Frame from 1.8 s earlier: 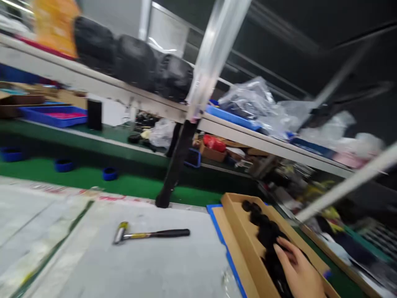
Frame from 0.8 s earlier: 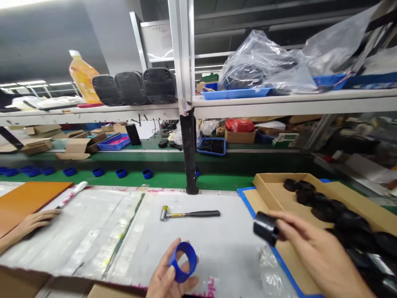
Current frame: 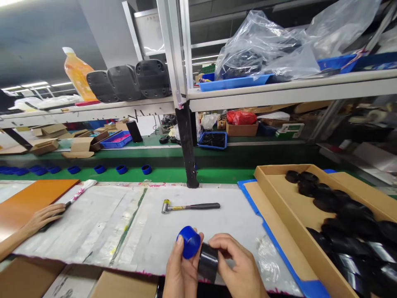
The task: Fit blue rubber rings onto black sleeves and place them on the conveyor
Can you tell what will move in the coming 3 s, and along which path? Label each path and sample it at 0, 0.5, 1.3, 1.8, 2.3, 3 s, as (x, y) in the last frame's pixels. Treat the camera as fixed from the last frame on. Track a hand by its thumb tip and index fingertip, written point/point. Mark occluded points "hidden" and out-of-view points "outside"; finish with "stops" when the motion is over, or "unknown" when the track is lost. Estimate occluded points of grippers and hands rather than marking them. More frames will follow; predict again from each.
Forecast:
blue rubber ring: (189, 242) (192, 247) (195, 240) hidden hidden (212, 239)
black plastic sleeve: (208, 262) (206, 251) (206, 245) hidden hidden (212, 237)
left hand: (181, 234)/(187, 232) (195, 242)/(190, 230) (201, 236)/(193, 222) (198, 242)/(182, 219) (208, 243)/(207, 223) (176, 238)/(176, 231)
right hand: (218, 250)/(209, 248) (220, 244)/(208, 236) (209, 256)/(207, 230) (185, 221)/(187, 202) (192, 223)/(189, 208) (214, 251)/(211, 222)

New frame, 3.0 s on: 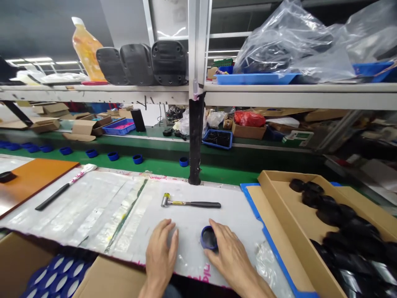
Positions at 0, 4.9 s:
left hand: (173, 234)/(173, 226) (172, 248)/(176, 243)
right hand: (211, 251)/(210, 221) (206, 269)/(200, 236)

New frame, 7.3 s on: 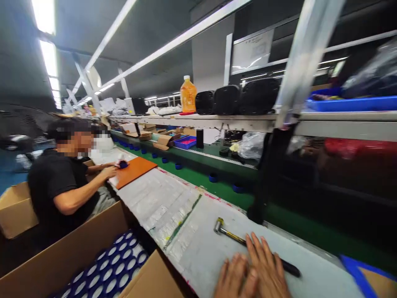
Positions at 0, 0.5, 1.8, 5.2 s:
right hand: (249, 260)/(245, 234) (242, 247)/(250, 226) (273, 194)/(276, 192) unknown

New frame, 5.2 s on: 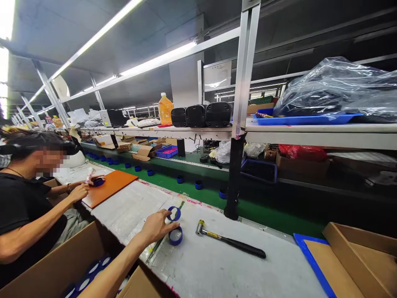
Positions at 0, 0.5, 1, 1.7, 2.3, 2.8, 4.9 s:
blue rubber ring: (174, 214) (211, 249) (226, 261) (233, 271) (237, 277) (238, 280) (244, 193)
black plastic sleeve: hidden (236, 261) (240, 277) (247, 284) (249, 295) (238, 282) (244, 191)
left hand: (178, 224)/(173, 216) (208, 243)/(213, 253) (232, 258)/(236, 257) (237, 271)/(233, 254) (241, 276)/(240, 263) (246, 291)/(227, 251) unknown

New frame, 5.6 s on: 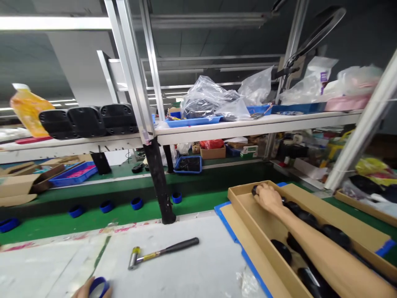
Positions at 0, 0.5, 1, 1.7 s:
blue rubber ring: (117, 296) (140, 294) outside hidden
black plastic sleeve: (256, 191) (213, 277) outside hidden
right hand: (255, 194)/(256, 192) (220, 294)/(211, 248) outside/(163, 286) (138, 286)/(141, 256)

